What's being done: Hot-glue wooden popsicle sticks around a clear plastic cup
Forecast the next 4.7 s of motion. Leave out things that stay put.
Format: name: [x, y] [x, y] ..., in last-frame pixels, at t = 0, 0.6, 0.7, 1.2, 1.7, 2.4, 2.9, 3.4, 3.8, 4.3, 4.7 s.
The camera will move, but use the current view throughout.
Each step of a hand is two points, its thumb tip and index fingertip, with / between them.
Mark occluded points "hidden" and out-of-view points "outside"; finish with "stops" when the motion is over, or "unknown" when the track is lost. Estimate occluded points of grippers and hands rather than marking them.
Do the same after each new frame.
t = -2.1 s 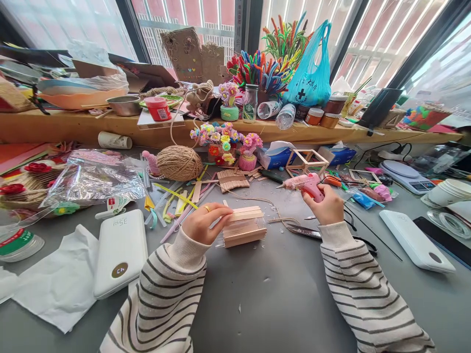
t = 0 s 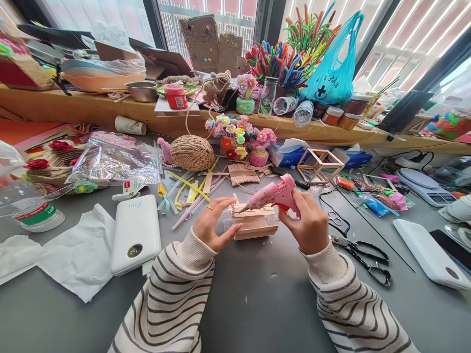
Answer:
pink hot glue gun: [274, 193] [281, 191] [282, 191] [287, 192] [291, 191] [278, 194] [285, 193] [295, 191] [300, 191] [291, 192] [293, 193]
right hand: [283, 204]/[287, 191] [288, 202]/[294, 189] [290, 202]/[295, 189] [296, 203]/[298, 190] [302, 203]/[301, 189] [288, 205]/[290, 190] [297, 204]/[297, 189] [305, 202]/[307, 190] [310, 201]/[313, 190] [301, 203]/[301, 190] [303, 202]/[304, 189]

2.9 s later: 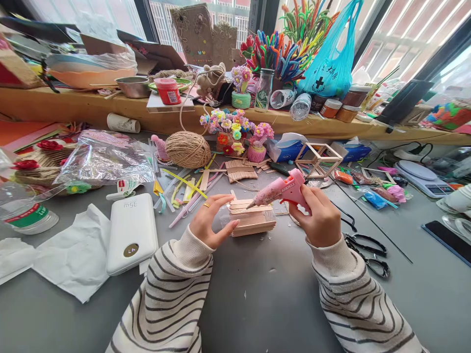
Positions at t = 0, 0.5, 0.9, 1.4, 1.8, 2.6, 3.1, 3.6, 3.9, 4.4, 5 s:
pink hot glue gun: [283, 188] [292, 186] [298, 186] [288, 188] [290, 188] [299, 187] [304, 186] [306, 187] stops
right hand: [295, 199]/[294, 184] [303, 197]/[304, 185] [307, 196]/[310, 184] [298, 198]/[298, 185] [300, 197]/[302, 184] [310, 197]/[310, 185] [318, 197]/[313, 188] [320, 196]/[316, 186] [319, 197]/[317, 186] [319, 196]/[318, 186] [315, 197]/[317, 184]

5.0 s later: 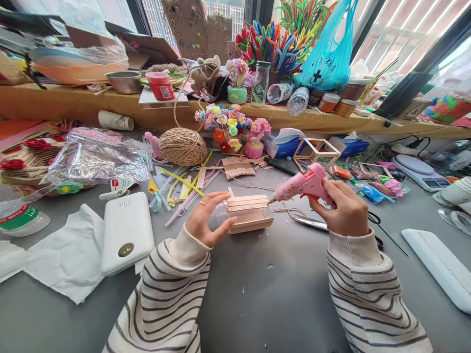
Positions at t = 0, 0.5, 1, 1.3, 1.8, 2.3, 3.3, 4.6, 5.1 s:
pink hot glue gun: [305, 183] [305, 183] [306, 183] [306, 183] [306, 182] [307, 183] [308, 182] [317, 184] [319, 185]
right hand: [312, 193]/[314, 180] [313, 193]/[316, 179] [316, 192]/[316, 179] [316, 193]/[316, 180] [319, 192]/[314, 179] [319, 193]/[315, 179] [320, 192]/[316, 182] [310, 189]/[322, 188] [286, 202]/[285, 196]

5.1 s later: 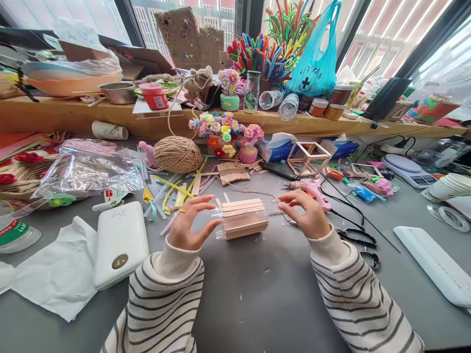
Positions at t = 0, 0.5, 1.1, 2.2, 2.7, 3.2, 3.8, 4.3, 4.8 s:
left hand: [218, 220]/[215, 208] [223, 220]/[219, 212] [225, 219]/[221, 215] [230, 222]/[225, 217] stops
right hand: [279, 205]/[279, 200] [265, 213]/[266, 208] [263, 214]/[265, 208] [262, 215]/[266, 210] stops

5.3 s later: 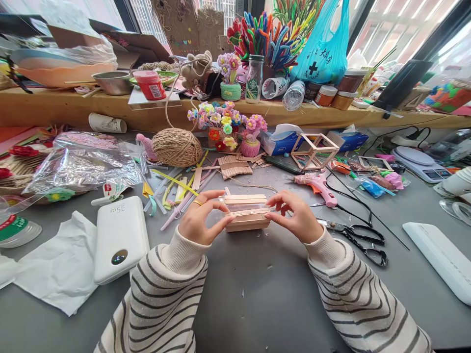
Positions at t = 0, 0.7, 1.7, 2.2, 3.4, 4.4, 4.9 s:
wooden popsicle stick: [249, 212] [250, 211] [250, 212] [250, 212] [255, 211] [257, 244] [253, 267]
left hand: [231, 215]/[226, 213] [231, 214]/[226, 213] [231, 215]/[227, 212] [231, 215]/[227, 212] [224, 219]/[226, 215] [211, 268]/[235, 272] [193, 284]/[251, 287]
right hand: [265, 213]/[268, 207] [264, 213]/[268, 207] [265, 214]/[268, 210] [266, 214]/[270, 212] [285, 203]/[279, 207] [287, 219]/[277, 222] [273, 254]/[267, 261]

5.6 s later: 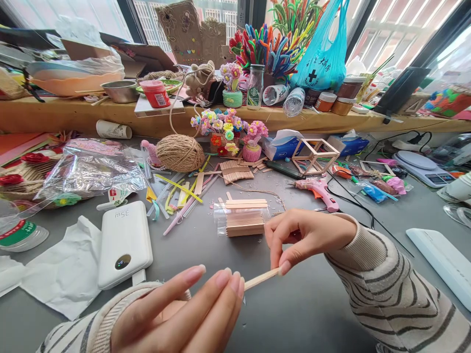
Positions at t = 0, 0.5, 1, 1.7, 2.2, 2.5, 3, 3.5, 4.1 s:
wooden popsicle stick: [260, 279] [256, 263] [252, 217] [249, 220] [249, 211] [253, 209] [252, 208] [252, 209] [247, 209]
left hand: [218, 304]/[246, 307] [223, 274]/[239, 278] [223, 233]/[226, 219] [235, 221]/[236, 217] [233, 212]/[233, 210] [233, 210]/[233, 211] [234, 210]/[234, 208] [233, 209]/[233, 207] [232, 210]/[233, 203]
right hand: [279, 276]/[272, 276] [273, 261]/[267, 261] [272, 219]/[270, 218] [265, 218]/[263, 218] [269, 211]/[264, 200] [278, 211]/[271, 201] [274, 209]/[268, 206] stops

